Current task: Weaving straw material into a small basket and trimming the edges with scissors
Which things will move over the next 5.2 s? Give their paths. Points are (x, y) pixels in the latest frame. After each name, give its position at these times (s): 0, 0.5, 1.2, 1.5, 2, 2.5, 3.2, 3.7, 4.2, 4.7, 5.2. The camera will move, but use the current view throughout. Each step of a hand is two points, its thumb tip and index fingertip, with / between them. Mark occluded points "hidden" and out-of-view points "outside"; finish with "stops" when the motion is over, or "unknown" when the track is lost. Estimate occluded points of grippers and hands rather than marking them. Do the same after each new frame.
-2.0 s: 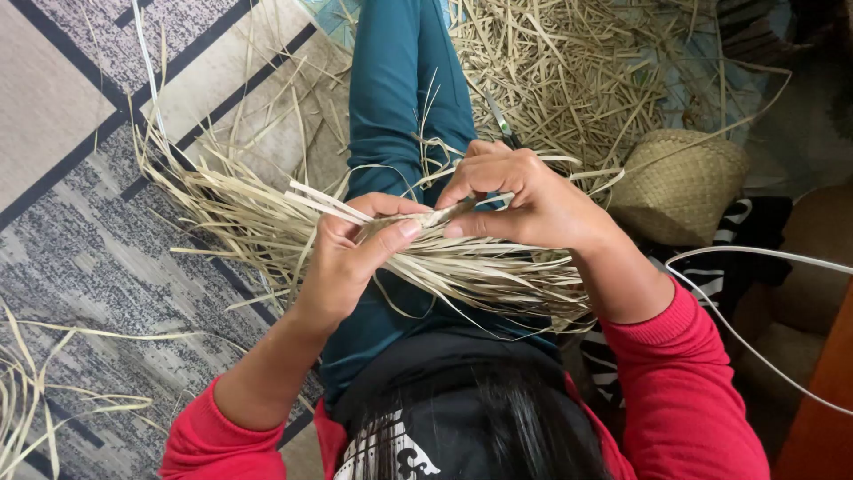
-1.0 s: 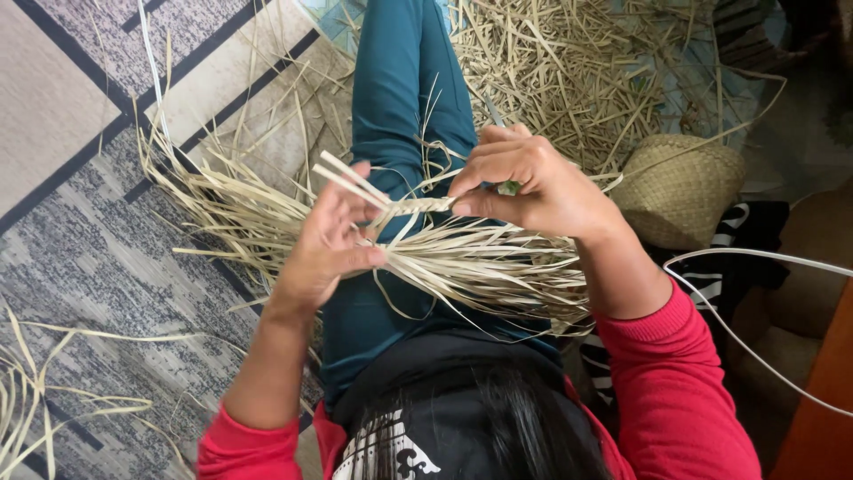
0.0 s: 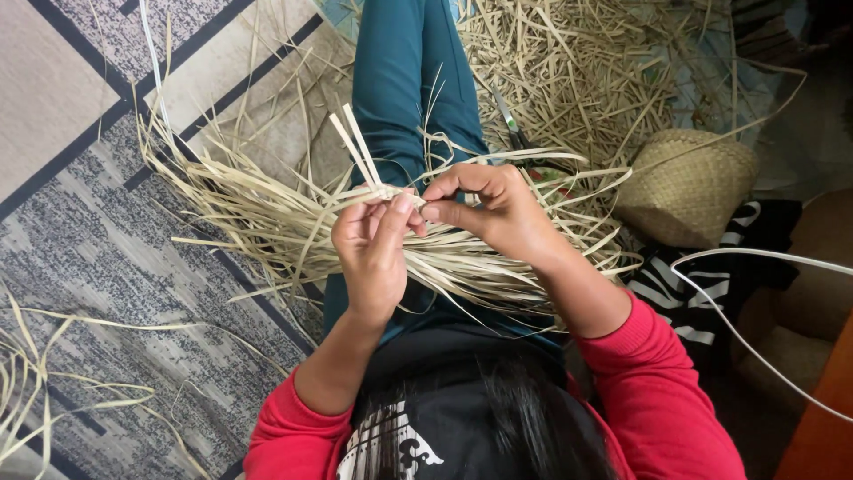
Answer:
braided straw strip: (416, 203) (409, 216) (419, 207) (411, 195) (420, 199) (416, 193) (425, 155) (432, 50) (436, 68) (432, 111) (415, 135)
black and green scissors: (512, 124) (512, 124) (512, 124) (512, 124) (512, 124) (512, 124) (512, 124) (521, 116) outside (470, 78) (450, 86)
left hand: (406, 200)/(404, 201) (402, 211)/(402, 223) (411, 204)/(416, 201) (400, 198)/(408, 193) (409, 199)/(404, 189) (396, 193)/(392, 182) (425, 152)/(425, 143) (422, 54)/(427, 44) (419, 61)/(424, 65) (426, 101)/(438, 104) (412, 123)/(429, 117)
right hand: (425, 214)/(422, 202) (424, 219)/(415, 221) (423, 220)/(424, 210) (419, 201)/(419, 201) (434, 202)/(430, 197) (422, 202)/(424, 199) (549, 133)/(549, 133) (528, 155)/(537, 143) (597, 85)/(632, 36) (517, 182)/(510, 98) (522, 179)/(499, 111)

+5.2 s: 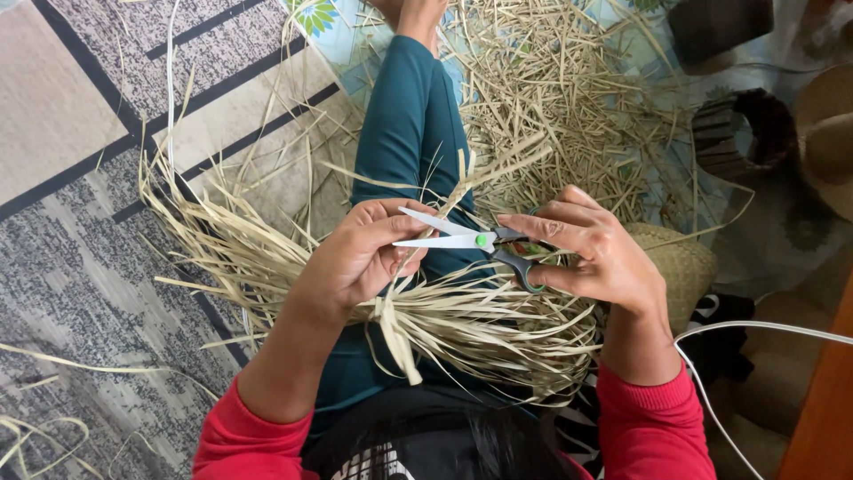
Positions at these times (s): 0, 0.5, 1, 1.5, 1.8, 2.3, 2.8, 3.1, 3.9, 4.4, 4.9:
braided straw strip: (426, 232) (420, 210) (407, 223) (396, 236) (398, 246) (407, 244) (409, 247) (409, 248) (408, 223) (378, 180) (424, 186)
black and green scissors: (482, 240) (515, 239) (472, 275) (463, 284) (461, 289) (464, 298) (463, 298) (463, 298) (543, 171) (507, 195) hidden
left hand: (425, 222)/(440, 218) (408, 208)/(408, 198) (391, 231)/(397, 232) (385, 250)/(387, 247) (392, 254)/(401, 247) (402, 251)/(408, 247) (410, 254)/(403, 248) (408, 257)/(397, 252) (398, 224)/(393, 226) (361, 173)/(372, 170) (410, 178)/(406, 182)
right hand: (518, 279)/(504, 221) (517, 304)/(526, 240) (482, 326)/(495, 271) (472, 329)/(486, 278) (466, 338)/(480, 286) (477, 362)/(480, 308) (485, 364)/(485, 314) (491, 356)/(487, 312) (542, 209)/(555, 189) (518, 218)/(520, 209) (447, 201)/(440, 187)

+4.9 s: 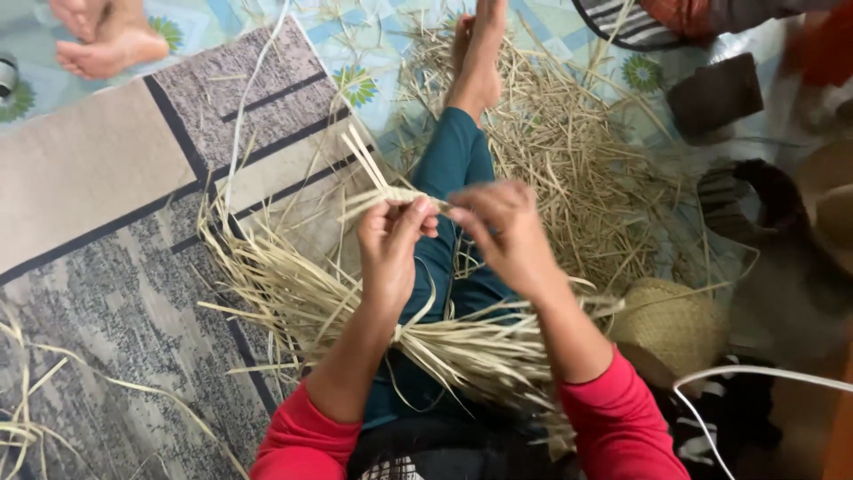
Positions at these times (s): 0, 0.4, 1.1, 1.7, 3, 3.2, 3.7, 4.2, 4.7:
braided straw strip: (435, 204) (420, 208) (398, 217) (401, 217) (430, 239) (429, 236) (430, 252) (419, 259) (409, 251)
black and green scissors: hidden hidden hidden hidden hidden (528, 240) (528, 240) (523, 253) (540, 253)
left hand: (424, 198)/(421, 203) (387, 194)/(383, 199) (415, 220)/(424, 209) (377, 211)/(377, 217) (426, 252)/(432, 240) (413, 244)/(420, 241) (420, 258)/(424, 253) (415, 245)/(425, 241) (407, 236)/(422, 228)
right hand: (452, 214)/(448, 205) (452, 228)/(438, 216) (441, 232)/(443, 227) (455, 237)/(443, 230) (425, 250)/(437, 235) (417, 247)/(430, 246) (449, 245)/(448, 246) (535, 263)/(537, 265) (543, 272)/(545, 262)

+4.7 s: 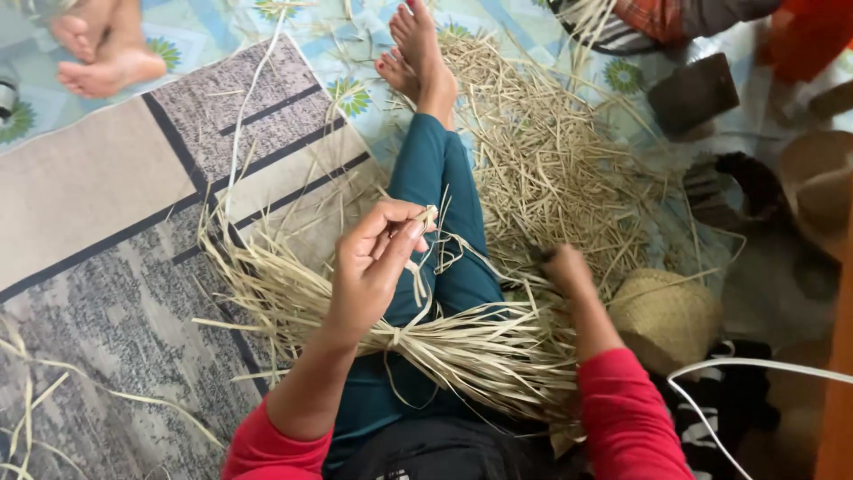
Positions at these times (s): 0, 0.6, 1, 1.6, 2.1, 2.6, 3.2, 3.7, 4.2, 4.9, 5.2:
braided straw strip: (417, 240) (427, 244) (419, 253) (409, 237) (431, 251) (405, 258) (401, 266) (437, 250) (428, 250) (445, 234) (461, 237)
black and green scissors: (536, 251) (502, 258) (485, 263) (467, 264) (485, 236) (470, 273) (468, 277) (464, 262) (465, 259) (523, 235) (523, 231)
left hand: (415, 226)/(428, 218) (423, 228)/(433, 203) (408, 239)/(420, 215) (405, 237)/(410, 220) (425, 247)/(432, 233) (397, 239)/(401, 228) (396, 239)/(402, 217) (430, 255)/(439, 246) (432, 255)/(435, 253) (436, 221)/(417, 183) (460, 213)/(433, 174)
right hand: (540, 269)/(542, 258) (497, 307)/(533, 253) (483, 309)/(516, 260) (458, 320)/(492, 264) (486, 290)/(504, 252) (468, 331)/(493, 281) (478, 331)/(497, 283) (472, 311)/(500, 266) (490, 302)/(504, 265) (526, 259)/(533, 255) (485, 223)/(478, 210)

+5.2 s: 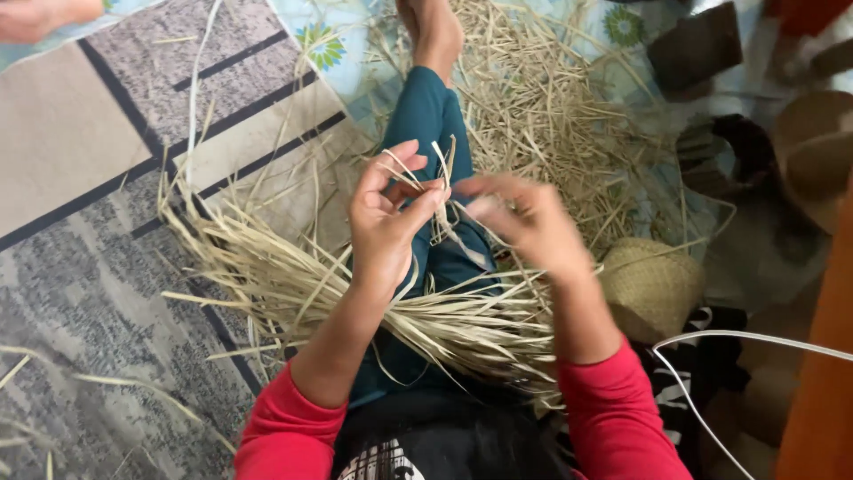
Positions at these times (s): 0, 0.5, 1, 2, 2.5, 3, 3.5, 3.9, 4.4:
braided straw strip: (443, 220) (425, 224) (426, 211) (419, 199) (431, 218) (399, 232) (431, 228) (425, 237) (425, 267)
left hand: (441, 193)/(410, 148) (431, 194)/(435, 194) (422, 205)/(420, 214) (418, 200)/(419, 211) (433, 226)/(423, 225) (416, 183)/(412, 183) (430, 259)/(431, 229) (411, 262)/(423, 237) (429, 241)/(426, 241)
right hand: (468, 205)/(461, 189) (424, 213)/(433, 212) (437, 206)/(431, 194) (430, 196)/(423, 194) (426, 192)/(433, 189) (417, 204)/(425, 202) (447, 180)/(448, 187) (438, 207)/(447, 212) (432, 246)/(439, 246)

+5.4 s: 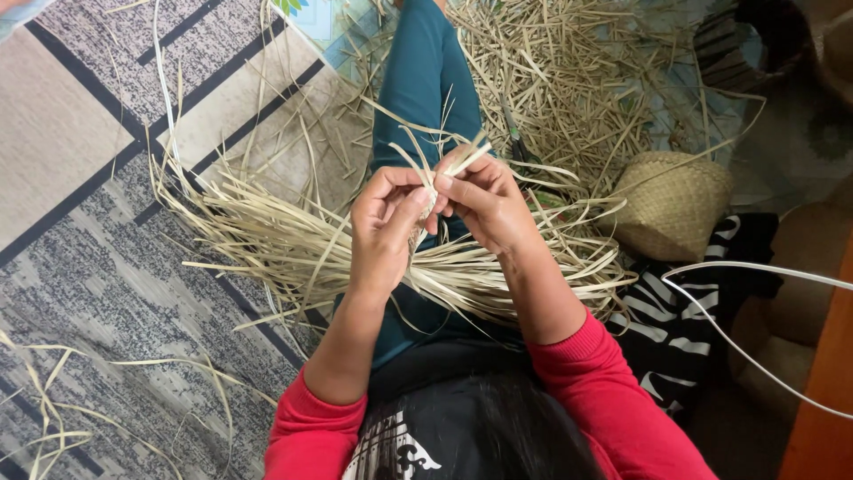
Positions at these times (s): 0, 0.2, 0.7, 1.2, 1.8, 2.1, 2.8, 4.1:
braided straw strip: (428, 207) (431, 201) (446, 199) (433, 194) (422, 212) (431, 191) (432, 190) (456, 210)
left hand: (427, 191)/(429, 182) (425, 195)/(425, 184) (442, 201)/(439, 199) (429, 189)/(428, 190) (419, 191)/(412, 178) (423, 198)/(427, 189) (411, 187)/(417, 190) (451, 186)/(448, 190)
right hand: (432, 180)/(434, 172) (435, 183)/(435, 172) (446, 174)/(451, 176) (442, 176)/(443, 169) (424, 193)/(421, 195) (428, 191)/(435, 190) (432, 180)/(444, 175) (458, 185)/(461, 187)

